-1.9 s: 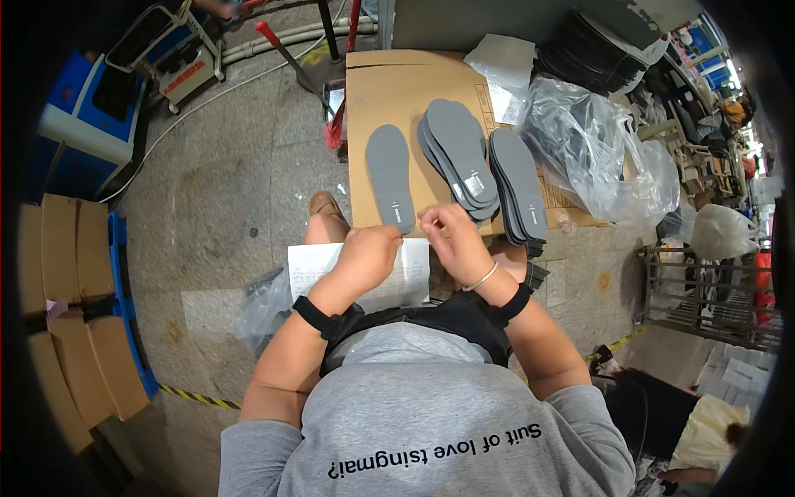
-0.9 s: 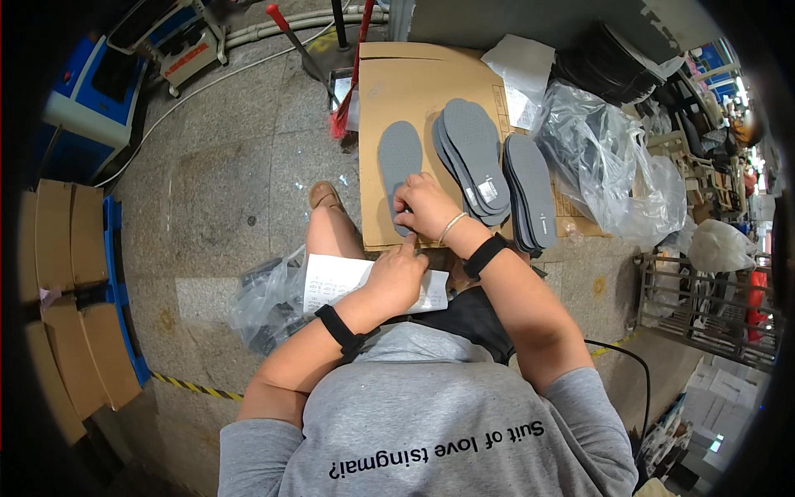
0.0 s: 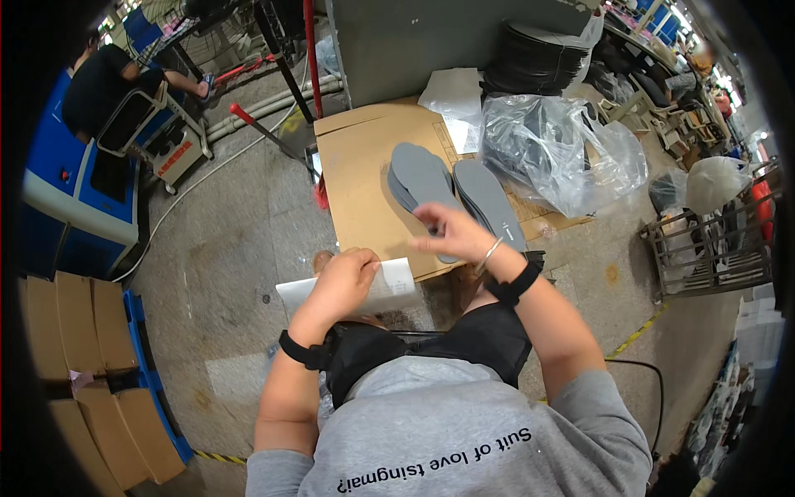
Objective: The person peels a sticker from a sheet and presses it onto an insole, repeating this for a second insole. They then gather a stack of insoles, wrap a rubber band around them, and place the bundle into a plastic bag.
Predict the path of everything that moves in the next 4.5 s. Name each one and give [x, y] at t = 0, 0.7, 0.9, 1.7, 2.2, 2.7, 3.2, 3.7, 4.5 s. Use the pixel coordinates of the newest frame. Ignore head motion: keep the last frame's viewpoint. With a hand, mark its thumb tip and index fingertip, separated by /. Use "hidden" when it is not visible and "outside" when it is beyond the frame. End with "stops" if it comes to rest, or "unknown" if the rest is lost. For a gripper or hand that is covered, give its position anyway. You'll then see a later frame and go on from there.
stack of gray insoles: [425, 195] [425, 195] [424, 197] [401, 199] [406, 245] [418, 244] [405, 235] [402, 234] [394, 257]
stack of gray insoles: [488, 205] [488, 205] [488, 205] [482, 195] [456, 214] [427, 226] hidden hidden hidden
white sticker sheet: [350, 292] [414, 109] [424, 123] stops
white rubber band: hidden hidden hidden hidden hidden hidden hidden [461, 174] [458, 197]
left hand: [376, 266]/[374, 265] [387, 249]/[384, 231] [389, 228]/[387, 229] [388, 229]/[388, 205] [388, 263]/[399, 228] [394, 267]/[410, 200] [394, 272]/[412, 202] [393, 262]/[404, 198] [392, 286]/[406, 245]
right hand: [416, 243]/[419, 212] [434, 136]/[428, 145] [424, 199]/[440, 189] [468, 212]/[485, 190] [464, 232]/[483, 209] [450, 222]/[451, 199] [447, 235]/[454, 210] [464, 186]/[466, 181] [443, 206]/[435, 184]

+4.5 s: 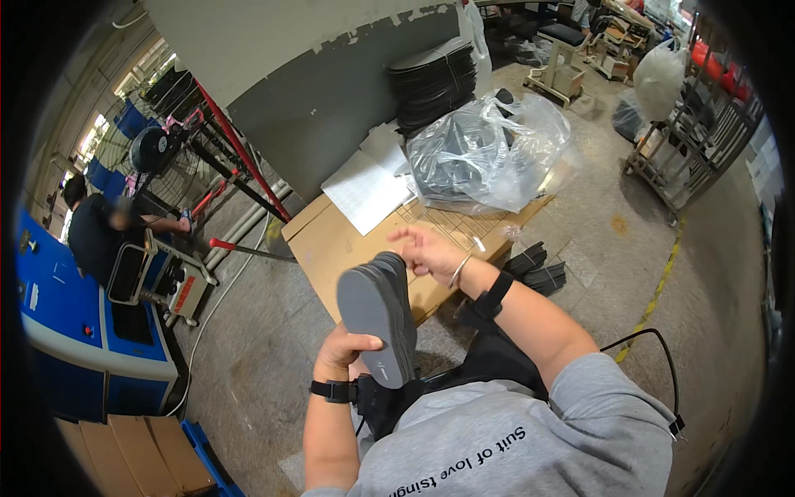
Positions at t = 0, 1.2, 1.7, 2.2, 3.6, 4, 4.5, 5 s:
stack of gray insoles: [378, 318] [573, 279] [551, 271] [535, 269] stops
clear plastic bag: [488, 154] [488, 154] [488, 154] [479, 159] [502, 161] [488, 161] [480, 169] [494, 162]
white rubber band: [407, 246] [581, 269] [556, 261] hidden hidden hidden hidden hidden
banded bundle of dark insoles: hidden hidden hidden hidden [512, 161] [502, 153] [548, 129] [388, 254]
left hand: [377, 344]/[383, 305] [481, 316]/[470, 293] [449, 333]/[444, 323] [445, 337]/[441, 329] [460, 209]/[455, 193] [455, 221]/[446, 195] [462, 232]/[456, 196] [342, 256]/[376, 234]
right hand: [397, 260]/[385, 244] [570, 292]/[581, 277] [563, 262]/[578, 272] [498, 129]/[514, 107] [572, 175]/[581, 178] [506, 184]/[517, 147] [570, 152]/[556, 148] [444, 265]/[421, 245]

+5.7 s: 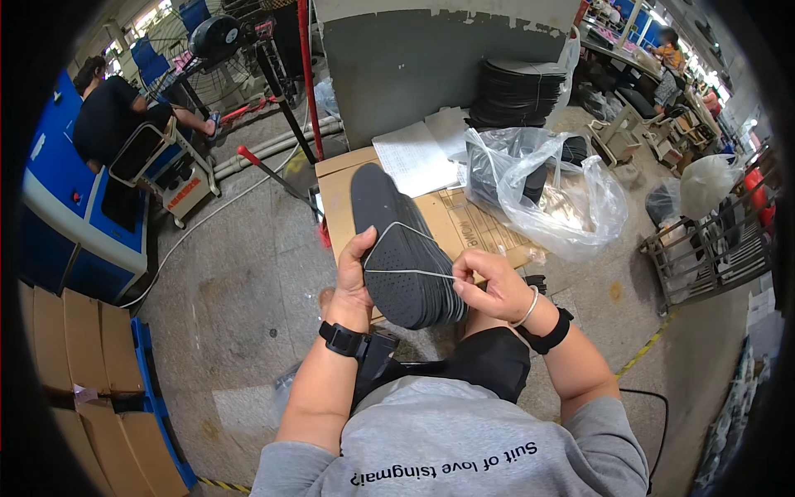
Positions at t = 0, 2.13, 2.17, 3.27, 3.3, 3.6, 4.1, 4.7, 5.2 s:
banded bundle of dark insoles: [404, 252] [368, 240] [369, 241] [405, 265] [404, 262] [401, 261] [403, 263] [415, 264] [427, 245]
stack of gray insoles with dark undersides: hidden hidden hidden hidden hidden hidden hidden [388, 264] [353, 201]
left hand: [374, 230]/[395, 223] [319, 225]/[348, 211] [320, 225]/[348, 211] [374, 250]/[412, 250] [374, 249]/[411, 250] [375, 252]/[384, 256] [397, 235]/[385, 236] [396, 242]/[368, 231] [329, 197]/[310, 186]
right hand: [458, 286]/[461, 281] [448, 318]/[445, 294] [449, 312]/[448, 288] [411, 269]/[432, 230] [411, 268]/[432, 230] [407, 281]/[427, 242] [402, 247]/[424, 226] [402, 255]/[431, 214] [422, 252]/[448, 207]

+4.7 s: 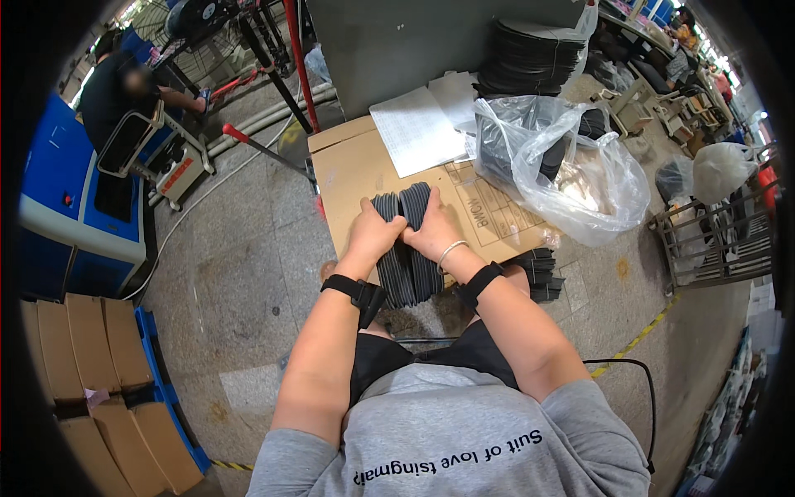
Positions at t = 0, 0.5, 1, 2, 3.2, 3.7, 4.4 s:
white sticker sheet: [416, 129] [416, 129] [416, 129] [412, 131] [396, 202] [405, 219] [399, 268]
banded bundle of dark insoles: [420, 244] [433, 226] [500, 220] hidden [515, 266] stops
stack of gray insoles with dark undersides: [390, 248] [347, 182] [359, 240] [383, 258] [376, 249] stops
left hand: [398, 221]/[367, 207] [321, 177]/[300, 165] [327, 219]/[335, 210] [368, 239]/[357, 229] [326, 199]/[308, 186] [311, 208]/[315, 194] [309, 234]/[294, 213]
right hand: [406, 234]/[437, 188] [428, 232]/[456, 182] [502, 210]/[512, 187] [442, 155]/[462, 146] [459, 161]/[457, 156] [494, 187]/[495, 165] [483, 221]/[483, 201]

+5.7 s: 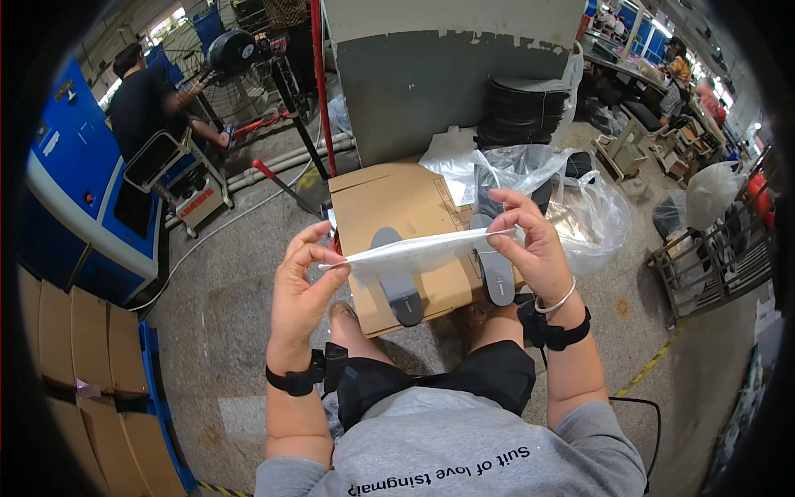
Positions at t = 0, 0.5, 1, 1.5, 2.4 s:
white sticker sheet: [416, 251] [420, 303] [433, 336] [438, 341] [443, 338]
left hand: [345, 264]/[339, 259] [363, 287]/[368, 274] [402, 316]/[407, 309] [403, 321]/[413, 314] [405, 326]/[417, 313]
right hand: [491, 237]/[494, 226] [478, 254]/[477, 249] [414, 307]/[411, 297] [405, 314]/[402, 306] [406, 313]/[407, 304]

